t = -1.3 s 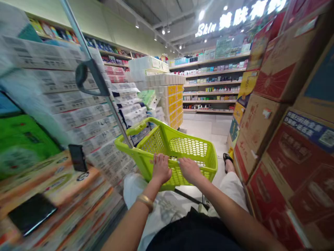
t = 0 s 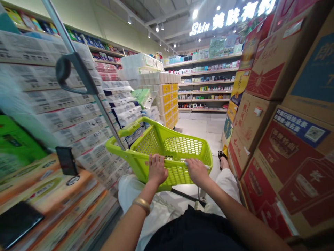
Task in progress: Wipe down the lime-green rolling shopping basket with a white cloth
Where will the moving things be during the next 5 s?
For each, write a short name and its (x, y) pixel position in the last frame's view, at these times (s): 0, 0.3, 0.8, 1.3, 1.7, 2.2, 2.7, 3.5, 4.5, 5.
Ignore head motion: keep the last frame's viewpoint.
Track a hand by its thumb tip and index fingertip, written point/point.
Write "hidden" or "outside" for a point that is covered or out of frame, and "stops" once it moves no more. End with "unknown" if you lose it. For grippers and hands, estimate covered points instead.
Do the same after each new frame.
lime-green rolling shopping basket: (163, 151) (163, 151) (163, 152) (163, 152) (163, 152) (164, 152) (164, 151) (164, 151) (166, 151) (170, 151)
white cloth: (186, 162) (173, 160) (182, 162) (187, 162) (176, 160) (196, 163) (190, 161) (190, 162) (204, 164) (203, 168)
right hand: (188, 165)/(185, 162) (175, 164)/(171, 161) (184, 165)/(181, 162) (190, 166)/(186, 162) (178, 165)/(175, 161) (198, 166)/(194, 163) (194, 165)/(189, 162) (195, 166)/(189, 162) (207, 168)/(202, 164) (207, 173)/(200, 165)

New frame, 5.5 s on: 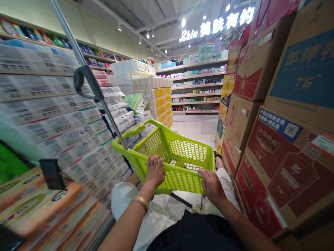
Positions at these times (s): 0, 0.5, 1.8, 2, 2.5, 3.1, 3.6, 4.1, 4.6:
lime-green rolling shopping basket: (168, 155) (168, 154) (180, 146) stops
white cloth: (200, 174) (202, 173) (202, 163) (196, 164) (197, 165) (196, 165) (185, 170) (179, 171) (183, 170)
left hand: (161, 172)/(163, 160) (163, 172)/(165, 161) (184, 175)/(180, 160) (182, 174)/(178, 160) (178, 176)/(174, 160) stops
right hand: (205, 179)/(197, 171) (207, 178)/(198, 171) (205, 167)/(199, 162) (198, 169)/(193, 162) (200, 166)/(196, 163) (199, 167)/(195, 163) (187, 172)/(183, 169) (182, 176)/(177, 171) (187, 174)/(182, 169)

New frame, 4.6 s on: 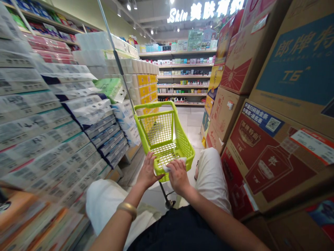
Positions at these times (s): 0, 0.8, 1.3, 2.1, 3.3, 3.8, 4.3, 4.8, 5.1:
white cloth: (168, 167) (169, 168) (160, 171) (181, 161) (182, 159) (174, 165) (181, 160) (168, 174) (170, 168)
left hand: (162, 173)/(157, 158) (163, 174)/(157, 158) (162, 174)/(158, 158) (163, 174)/(158, 158) (163, 173)/(158, 159) (161, 173)/(157, 158) (156, 171)/(151, 152) (162, 179)/(167, 159) (167, 182)/(167, 172)
right hand: (171, 171)/(166, 166) (175, 174)/(169, 169) (166, 176)/(159, 171) (184, 163)/(180, 159) (185, 162)/(182, 160) (177, 166)/(174, 164) (182, 164)/(178, 160) (168, 180)/(162, 175) (174, 167)/(169, 162)

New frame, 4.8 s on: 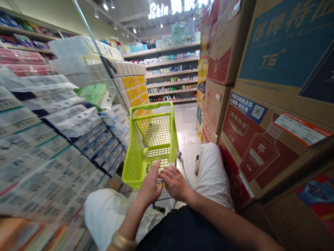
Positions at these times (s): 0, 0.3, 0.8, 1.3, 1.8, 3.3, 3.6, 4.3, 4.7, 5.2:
white cloth: (163, 176) (164, 169) (163, 169) (164, 173) (167, 159) (166, 163) (159, 174) (150, 177) (157, 166) (161, 160)
left hand: (158, 182)/(161, 161) (164, 184)/(162, 173) (166, 184)/(164, 180) (165, 185)/(164, 183) (163, 187)/(161, 188) (155, 185)/(153, 190) (150, 182)/(149, 190) (144, 167)/(150, 165) (147, 169)/(150, 180) (149, 171)/(150, 183)
right hand: (164, 182)/(157, 178) (169, 168)/(162, 163) (166, 177)/(160, 171) (166, 175)/(162, 175) (167, 164)/(163, 165) (168, 161)/(163, 163) (164, 169)/(158, 172) (153, 179)/(145, 175) (157, 169)/(154, 167) (162, 160)/(161, 159)

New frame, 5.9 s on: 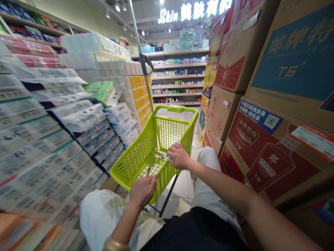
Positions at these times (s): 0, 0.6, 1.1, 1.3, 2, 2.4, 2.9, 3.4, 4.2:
white cloth: (170, 158) (165, 162) (176, 147) (177, 146) (170, 151) (177, 153) (175, 158) (175, 161) (173, 155)
left hand: (155, 175)/(153, 187) (155, 176)/(152, 189) (146, 178)/(142, 190) (141, 177)/(138, 189) (149, 164)/(147, 173) (151, 164)/(148, 174) (151, 165)/(149, 173) stops
right hand: (169, 159)/(168, 158) (166, 163)/(165, 160) (178, 147)/(176, 146) (177, 146)/(177, 145) (175, 152)/(169, 149) (179, 157)/(176, 153) (177, 160)/(172, 159) (178, 162)/(173, 160) (177, 157)/(171, 156)

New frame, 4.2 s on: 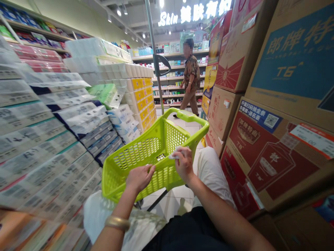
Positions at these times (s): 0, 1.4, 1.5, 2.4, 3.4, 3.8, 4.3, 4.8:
white cloth: (174, 155) (201, 130) (188, 138) (212, 125) (203, 130) (174, 151) (203, 129) (203, 131)
left hand: (155, 166)/(152, 172) (155, 168)/(153, 171) (155, 168)/(153, 172) (155, 167)/(153, 171) (155, 167)/(153, 170) (154, 168)/(153, 170) (155, 166)/(153, 169) (147, 155)/(150, 149)
right hand: (178, 157)/(172, 156) (196, 133)/(194, 135) (189, 138)/(189, 141) (199, 132)/(196, 134) (203, 130)/(199, 130) (169, 161)/(166, 158) (205, 128)/(201, 130) (204, 132)/(200, 133)

